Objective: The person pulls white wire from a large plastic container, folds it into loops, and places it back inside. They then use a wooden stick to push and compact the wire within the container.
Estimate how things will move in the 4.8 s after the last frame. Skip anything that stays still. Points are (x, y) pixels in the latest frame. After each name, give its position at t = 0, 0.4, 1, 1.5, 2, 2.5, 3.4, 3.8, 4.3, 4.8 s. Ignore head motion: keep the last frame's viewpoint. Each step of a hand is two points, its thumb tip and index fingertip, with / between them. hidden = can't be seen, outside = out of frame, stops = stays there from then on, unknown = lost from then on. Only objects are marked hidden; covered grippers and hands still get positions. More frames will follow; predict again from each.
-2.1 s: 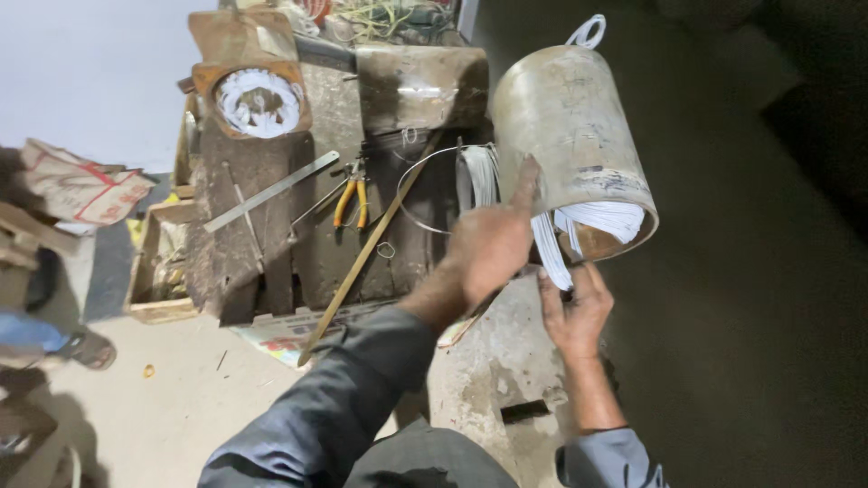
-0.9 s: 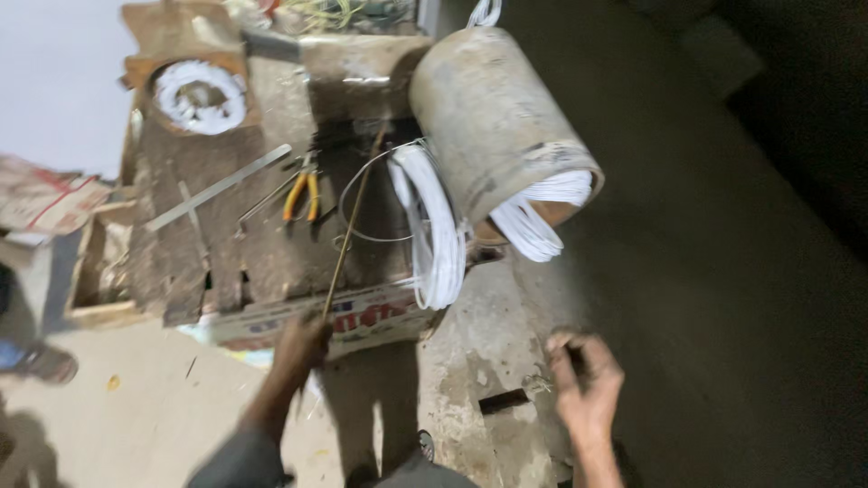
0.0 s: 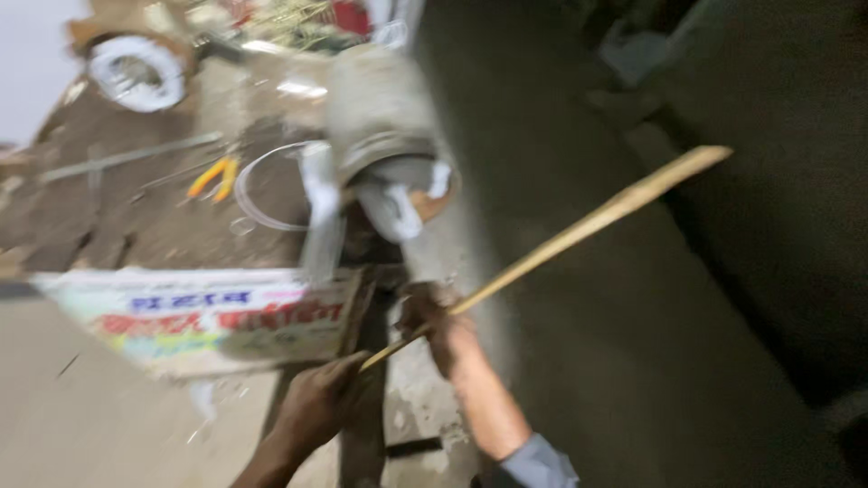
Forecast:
long wooden stick: (542, 253) (515, 286) (493, 304) (455, 282) (431, 287) (443, 311) (465, 318) (477, 337) (485, 312) (582, 338)
left hand: (363, 382)/(363, 356) (393, 391)/(390, 378) (408, 275)/(397, 259) (422, 235)/(416, 218) (430, 241)/(413, 208) (421, 244)/(416, 218) (426, 253)/(407, 202) (422, 259)/(415, 211) (391, 243)/(392, 241) (412, 192)/(331, 136)
right hand: (419, 292)/(403, 292) (441, 309)/(429, 321) (595, 411)/(539, 401) (443, 239)/(425, 242) (443, 251)/(423, 268) (490, 309)/(458, 316) (443, 234)/(431, 251) (523, 325)/(494, 330) (471, 255)/(455, 276) (556, 295)/(520, 287)

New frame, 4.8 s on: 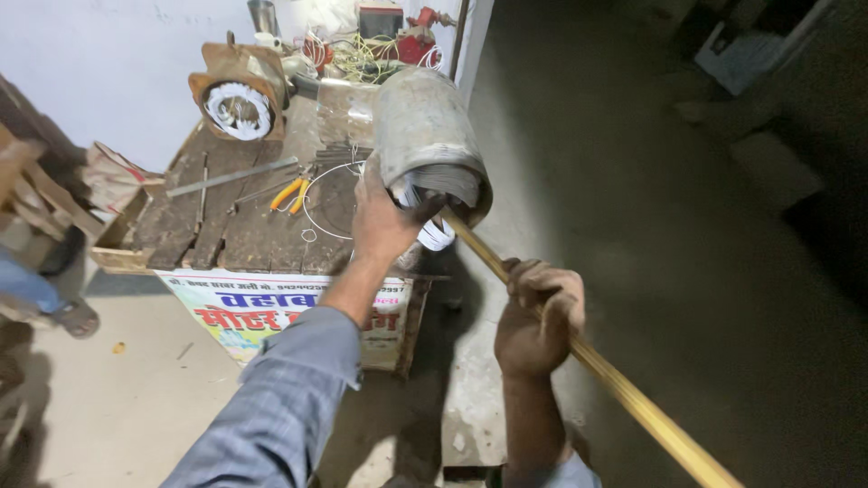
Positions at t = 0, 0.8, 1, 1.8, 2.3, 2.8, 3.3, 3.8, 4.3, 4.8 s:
long wooden stick: (576, 344) (600, 325) (581, 326) (558, 355) (579, 333) (572, 333) (566, 364) (580, 353) (564, 363) (535, 343)
left hand: (443, 203)/(370, 153) (422, 200)/(367, 169) (415, 199)/(363, 165) (414, 203)/(373, 174) (394, 213)/(349, 171) (407, 205)/(378, 172) (407, 205)/(352, 171) (392, 216)/(343, 176) (411, 202)/(368, 169) (400, 208)/(351, 163)
right hand: (569, 304)/(535, 295) (575, 257)/(530, 273) (558, 255)/(516, 269) (553, 291)/(521, 314) (548, 249)/(511, 265) (533, 231)/(504, 258) (558, 293)/(526, 319) (562, 275)/(526, 291) (557, 292)/(526, 317) (525, 271)/(493, 281)

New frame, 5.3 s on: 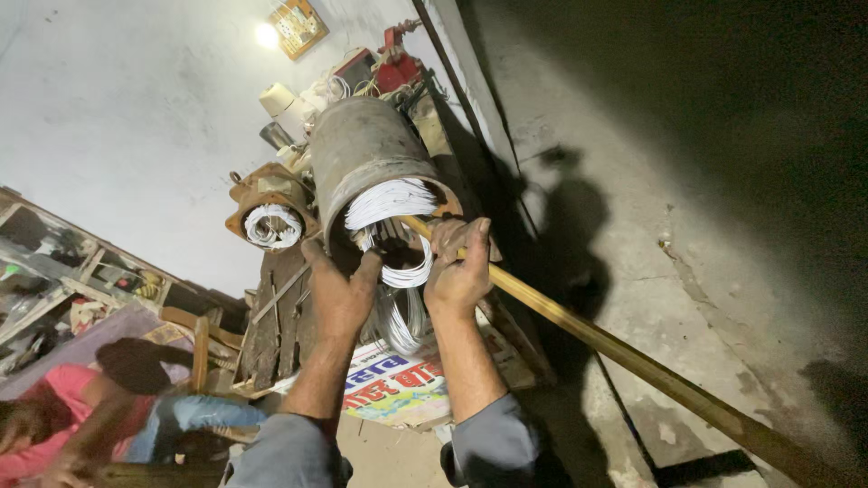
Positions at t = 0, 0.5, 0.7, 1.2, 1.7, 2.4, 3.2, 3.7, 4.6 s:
long wooden stick: (576, 327) (577, 354) (560, 376) (600, 373) (534, 346) (577, 353) (464, 311) (452, 357) (324, 220)
left hand: (370, 256)/(320, 241) (363, 246)/(319, 238) (372, 239)/(313, 239) (366, 251)/(310, 236) (361, 259)/(310, 244) (375, 250)/(319, 238) (386, 233)/(344, 227) (382, 239)/(327, 227) (414, 424)/(433, 414)
right hand: (489, 223)/(460, 254) (492, 237)/(463, 272) (502, 267)/(479, 308) (572, 298)/(533, 336) (503, 274)/(479, 311) (488, 249)/(470, 287) (365, 254)/(415, 273) (390, 314)/(448, 325) (311, 340)/(320, 334)

